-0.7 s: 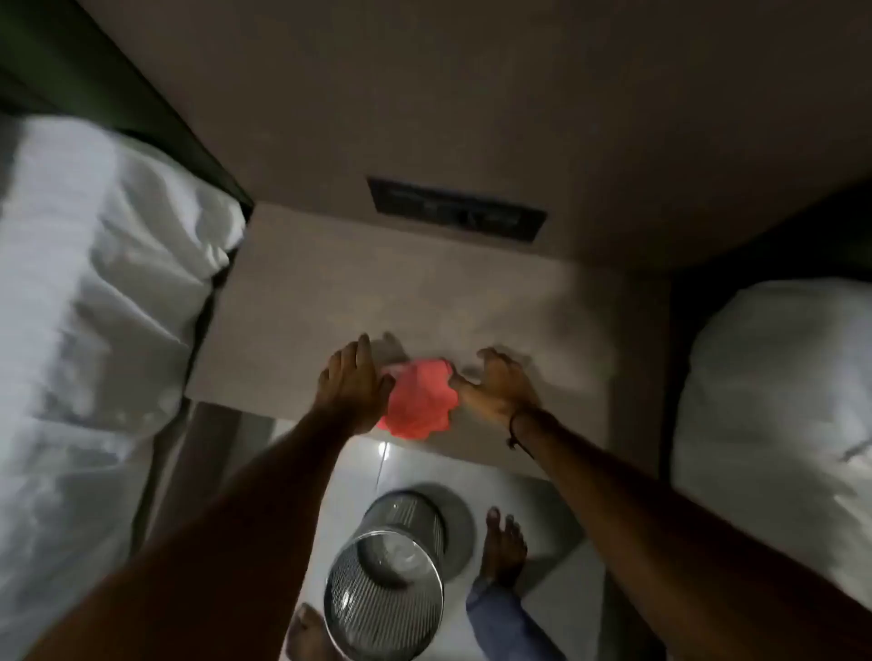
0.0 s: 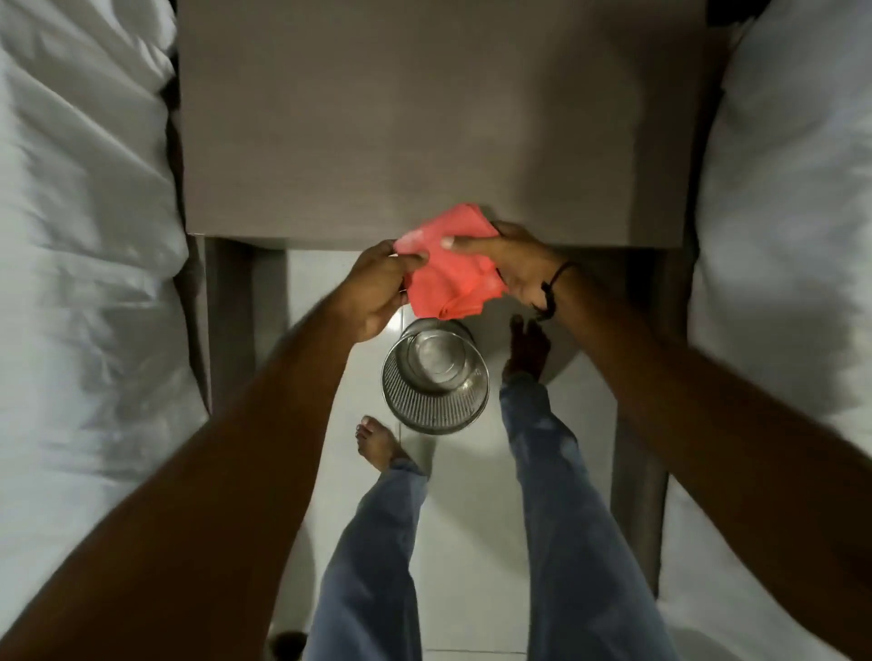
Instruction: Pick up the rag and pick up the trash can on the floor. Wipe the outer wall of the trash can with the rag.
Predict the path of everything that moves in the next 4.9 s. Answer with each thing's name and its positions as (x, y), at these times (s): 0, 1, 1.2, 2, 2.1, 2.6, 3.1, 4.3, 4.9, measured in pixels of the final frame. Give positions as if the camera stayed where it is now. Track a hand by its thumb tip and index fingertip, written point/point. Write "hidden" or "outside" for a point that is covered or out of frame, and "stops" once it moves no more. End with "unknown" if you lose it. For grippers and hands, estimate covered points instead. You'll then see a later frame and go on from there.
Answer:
pink-red folded rag: (451, 264) (539, 370) (500, 371) (427, 396) (430, 401) (433, 400) (427, 395) (422, 394) (418, 416)
perforated metal trash can: (435, 376) (429, 373) (441, 363) (450, 382) (447, 381) (447, 392) (430, 401) stops
left hand: (426, 264)/(431, 251) (472, 370)/(459, 357) (435, 400)/(416, 368) (366, 365)/(415, 359) (362, 364)/(411, 357) (376, 355)/(416, 354) (378, 367)/(424, 368) (359, 365)/(406, 362) (355, 366)/(402, 360)
right hand: (440, 251)/(441, 240) (536, 360)/(543, 349) (499, 369)/(508, 348) (420, 415)/(417, 380) (424, 424)/(420, 389) (427, 420)/(425, 385) (418, 406)/(420, 373) (413, 412)/(414, 377) (411, 442)/(410, 406)

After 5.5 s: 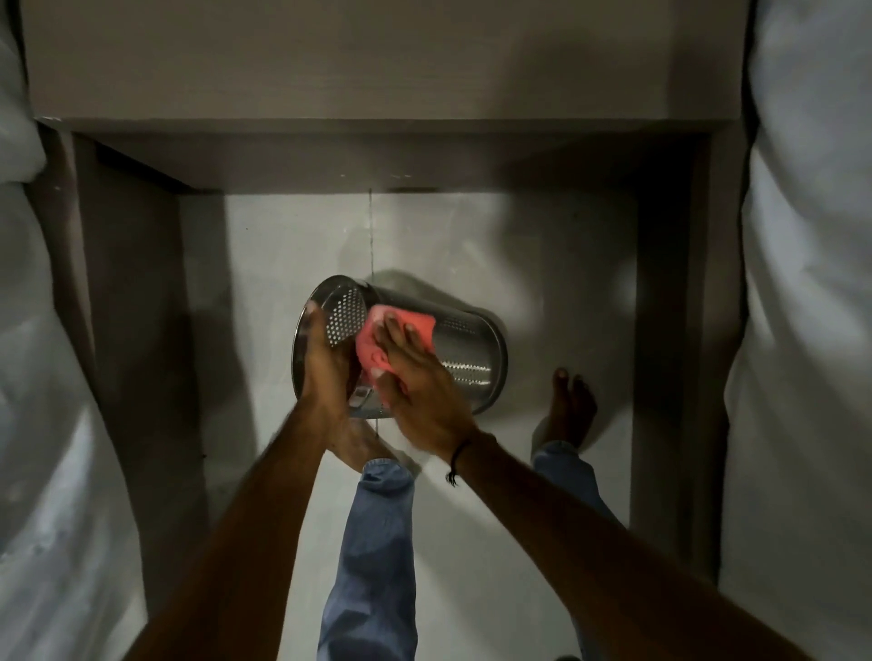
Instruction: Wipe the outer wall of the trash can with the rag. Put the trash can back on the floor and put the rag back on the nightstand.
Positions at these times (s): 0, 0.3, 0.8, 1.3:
pink-red folded rag: (392, 341) (396, 314) (447, 319) (406, 98)
perforated metal trash can: (399, 352) (393, 355) (355, 325) (356, 314)
left hand: (317, 304)/(373, 304) (349, 293)/(400, 301) (408, 294)/(445, 308) (357, 116)/(353, 124)
right hand: (380, 368)/(382, 322) (381, 302)/(383, 277) (449, 300)/(435, 303) (429, 45)/(429, 58)

